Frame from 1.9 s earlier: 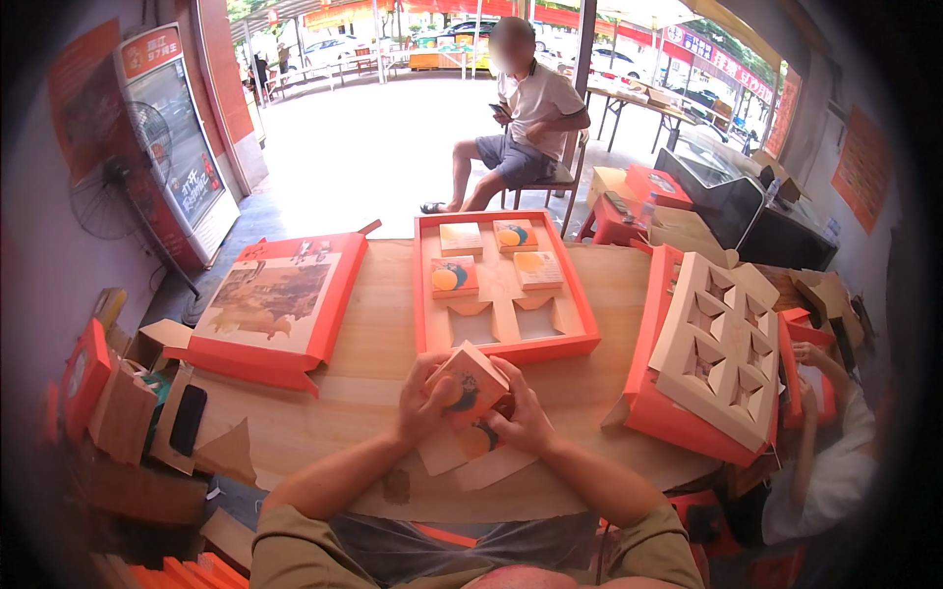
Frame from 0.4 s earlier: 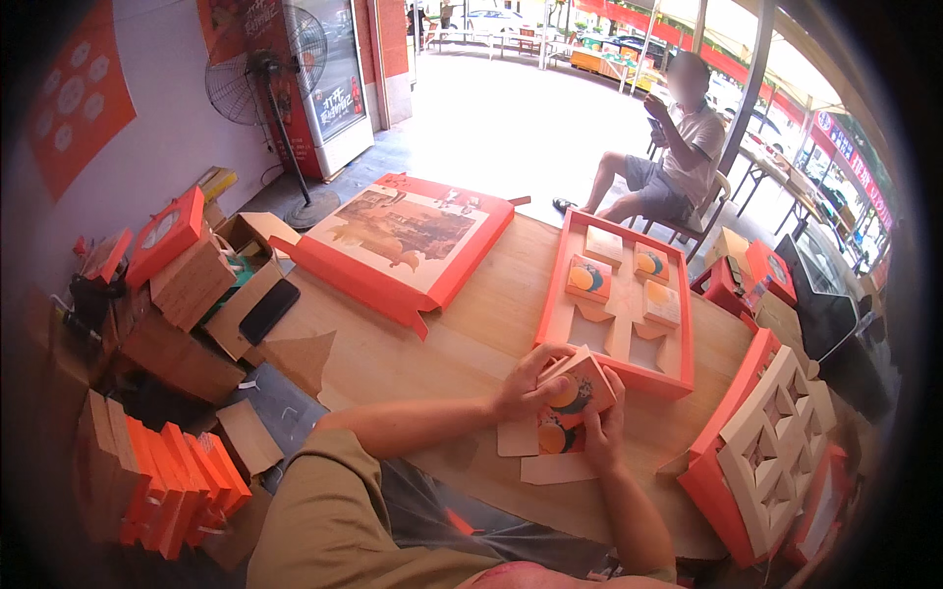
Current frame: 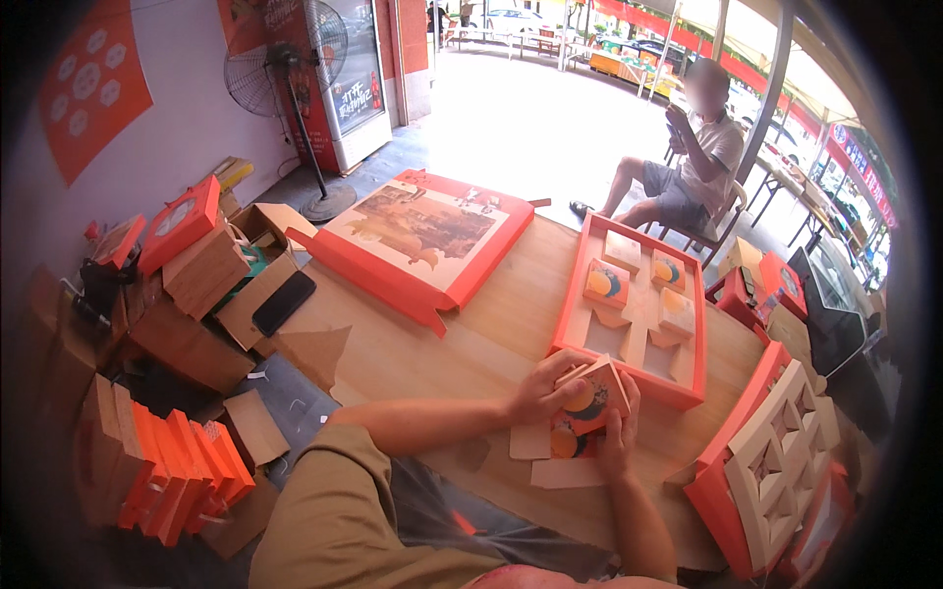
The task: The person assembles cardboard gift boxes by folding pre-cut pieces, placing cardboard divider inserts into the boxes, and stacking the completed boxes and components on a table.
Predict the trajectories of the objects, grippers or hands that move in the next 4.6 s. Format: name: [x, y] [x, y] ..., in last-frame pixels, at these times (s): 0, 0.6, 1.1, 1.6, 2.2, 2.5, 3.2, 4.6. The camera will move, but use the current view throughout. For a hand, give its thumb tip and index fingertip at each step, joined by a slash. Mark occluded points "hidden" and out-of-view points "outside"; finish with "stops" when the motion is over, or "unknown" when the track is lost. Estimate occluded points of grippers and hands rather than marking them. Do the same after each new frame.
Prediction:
small printed mooncake carton: [592, 393] [584, 386] [591, 401] [570, 389] [578, 383] [574, 380] [563, 374] [590, 398]
left hand: [583, 384]/[592, 363] [560, 365]/[570, 356] [570, 408]/[585, 355] [551, 380]/[562, 380] [546, 384]/[559, 346] [543, 385]/[555, 339] [524, 372]/[544, 330] [558, 375]/[572, 339]
right hand: [608, 412]/[625, 373] [625, 398]/[612, 370] [639, 400]/[621, 370] [593, 419]/[611, 369] [577, 413]/[617, 367] [574, 413]/[615, 367] [565, 405]/[603, 357] [602, 420]/[609, 381]

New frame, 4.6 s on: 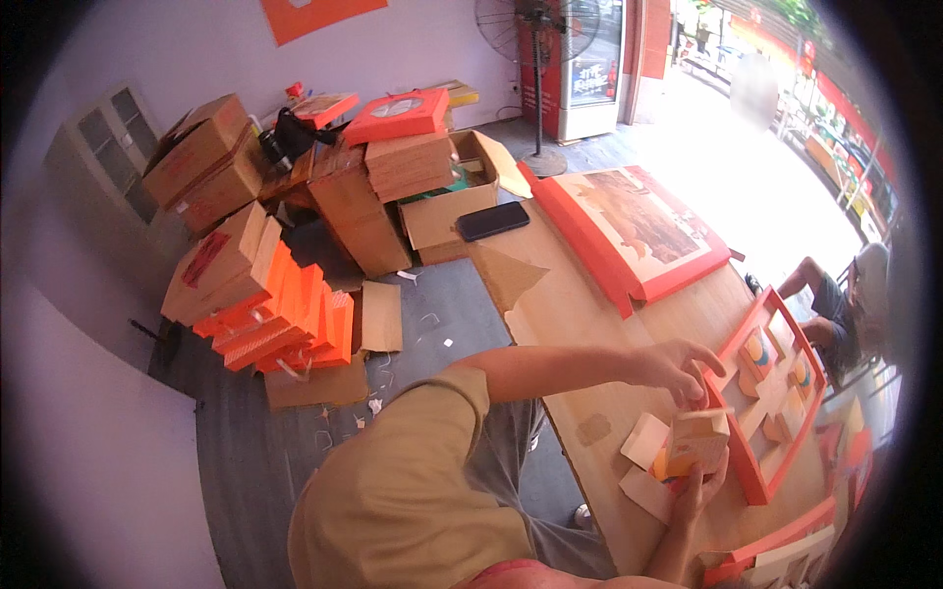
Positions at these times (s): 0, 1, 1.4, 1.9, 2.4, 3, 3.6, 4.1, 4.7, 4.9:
small printed mooncake carton: [698, 442] [743, 440] [742, 456] [746, 448] [729, 452] [712, 438] [711, 386] [706, 406] [690, 417] [690, 420]
left hand: [702, 397]/[721, 378] [718, 408]/[721, 402] [709, 454]/[724, 430] [713, 453]/[725, 424] [697, 417]/[695, 417] [674, 436]/[691, 437] [676, 385]/[690, 375] [677, 396]/[693, 383] [688, 365]/[677, 388] [687, 378]/[683, 387]
right hand: [697, 465]/[718, 438] [718, 455]/[719, 450] [716, 466]/[712, 459] [719, 467]/[712, 461] [697, 465]/[717, 455] [695, 448]/[706, 436] [708, 442]/[726, 431] [695, 442]/[705, 448] [685, 451]/[707, 435] [690, 451]/[716, 432]

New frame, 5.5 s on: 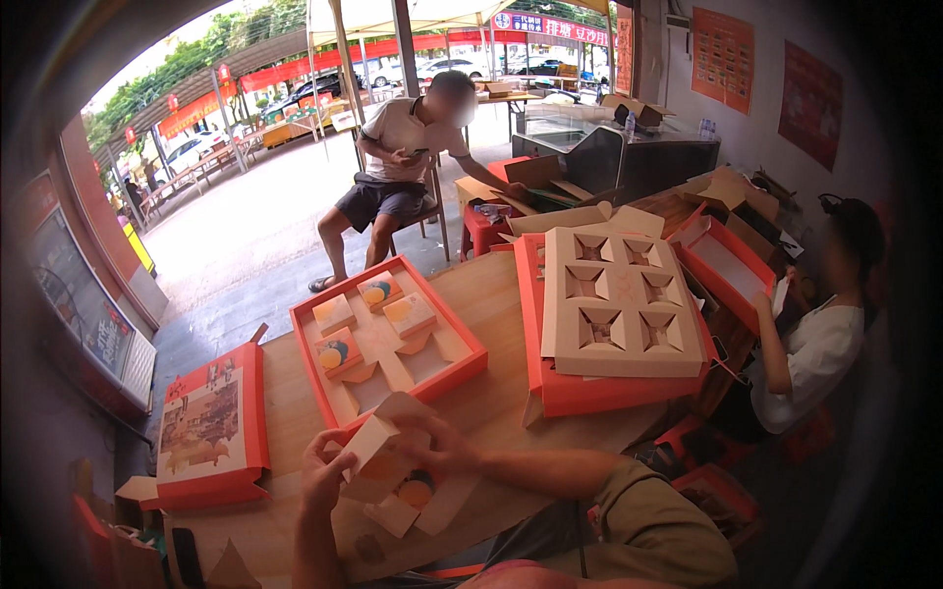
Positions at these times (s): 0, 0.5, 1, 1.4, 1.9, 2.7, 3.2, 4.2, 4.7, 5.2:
small printed mooncake carton: [380, 454] [390, 453] [389, 454] [387, 452] [386, 438] [386, 449] [385, 447] [384, 445] [402, 454] [412, 450]
left hand: [351, 452]/[346, 436] [368, 454]/[363, 446] [370, 451]/[363, 433] [367, 448]/[355, 437] [368, 448]/[357, 436] [363, 443]/[350, 435] [353, 438]/[342, 431] [362, 440]/[352, 434] [393, 451]/[367, 441] [398, 459]/[371, 444]
right hand: [403, 452]/[394, 422] [412, 446]/[394, 407] [415, 440]/[396, 410] [418, 425]/[402, 396] [410, 431]/[404, 390] [408, 440]/[392, 413] [407, 439]/[392, 412] [419, 440]/[403, 405] [427, 430]/[420, 419] [410, 479]/[398, 463]

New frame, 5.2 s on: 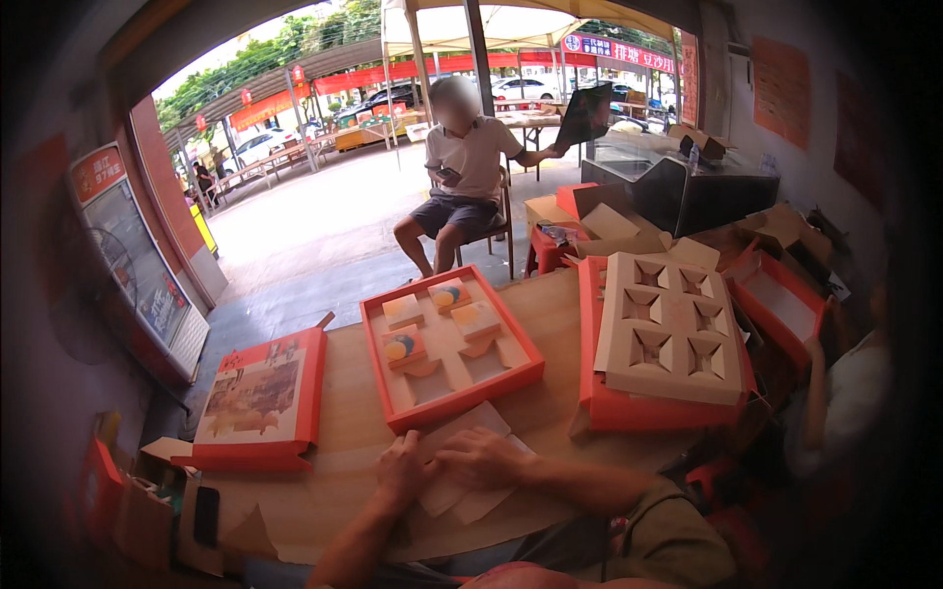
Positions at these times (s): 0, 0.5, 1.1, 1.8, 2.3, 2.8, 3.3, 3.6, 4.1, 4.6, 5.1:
small printed mooncake carton: [460, 446] [464, 450] [466, 449] [470, 449] [469, 449] [470, 454] [466, 458] [464, 460] [458, 464] stops
left hand: [444, 454]/[421, 436] [447, 458]/[435, 437] [449, 459]/[439, 440] [449, 461]/[441, 439] [445, 461]/[441, 441] [450, 466]/[438, 439] [449, 464]/[431, 435] [448, 465]/[428, 440] [442, 462]/[424, 444] [439, 465]/[424, 446] [434, 464]/[431, 448]
right hand: [452, 473]/[444, 456] [453, 475]/[444, 442] [452, 476]/[443, 445] [459, 492]/[437, 459] [468, 508]/[440, 477] [461, 501]/[444, 461] [463, 503]/[443, 460] [463, 503]/[443, 459] [468, 507]/[437, 454] [464, 507]/[432, 453] [464, 510]/[429, 462]

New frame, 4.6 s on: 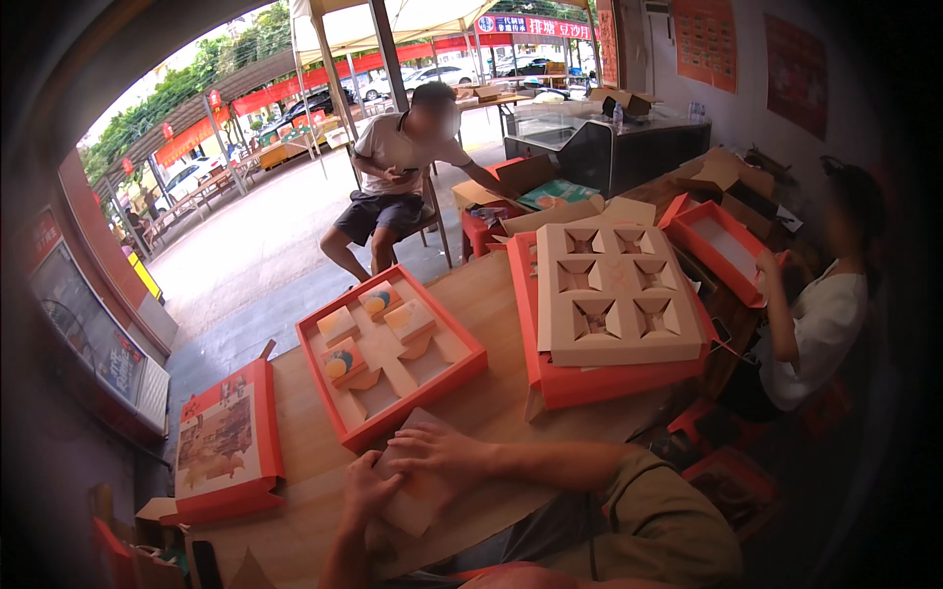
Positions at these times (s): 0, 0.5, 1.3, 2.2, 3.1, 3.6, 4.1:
small printed mooncake carton: [420, 474] [420, 474] [408, 451] [401, 445] [406, 464] [407, 443] [433, 471]
left hand: [405, 473]/[387, 457] [400, 474]/[394, 459] [381, 464]/[367, 447] [381, 457]/[374, 446] [386, 458]/[383, 453] [384, 452]/[379, 437] [413, 468]/[408, 451]
right hand: [440, 510]/[393, 464] [440, 513]/[391, 474] [425, 496]/[396, 462] [417, 457]/[407, 445] [430, 423]/[416, 409] [430, 440]/[418, 431] [438, 400]/[428, 389]

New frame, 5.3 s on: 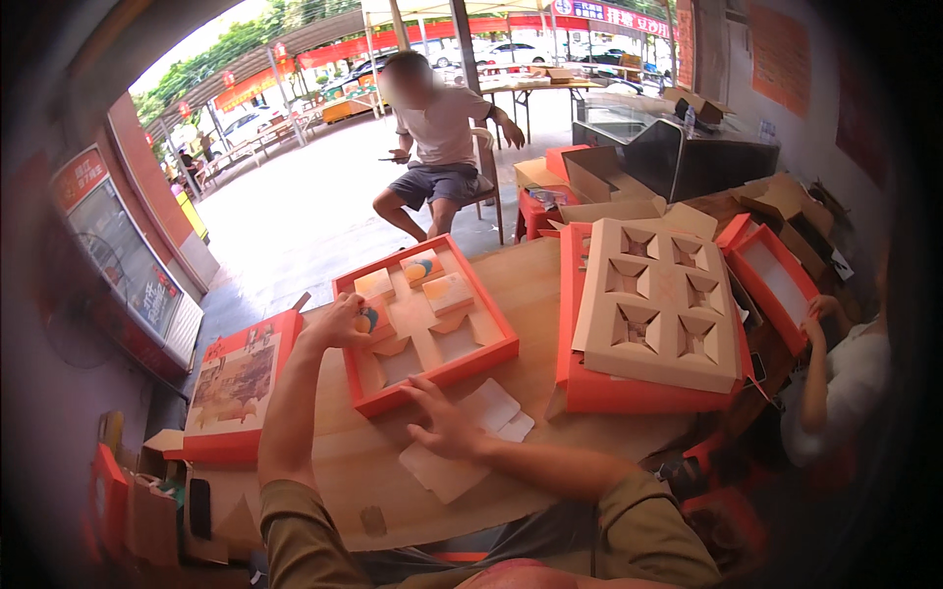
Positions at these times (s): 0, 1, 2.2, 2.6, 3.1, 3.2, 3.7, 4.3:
small printed mooncake carton: [368, 321] [400, 422] [398, 416] stops
left hand: [369, 339]/[364, 306] [410, 445]/[373, 409] [383, 436]/[378, 408] [386, 438]/[366, 408] [394, 441]/[372, 409] [392, 440]/[374, 410] [387, 434]/[373, 408] [373, 426]/[372, 406]
right hand: [411, 429]/[405, 386] [416, 444]/[403, 401] [416, 438]/[410, 399] [420, 428]/[421, 403] [417, 431]/[416, 402] [416, 431]/[415, 403] [420, 434]/[424, 417] [422, 432]/[415, 409]

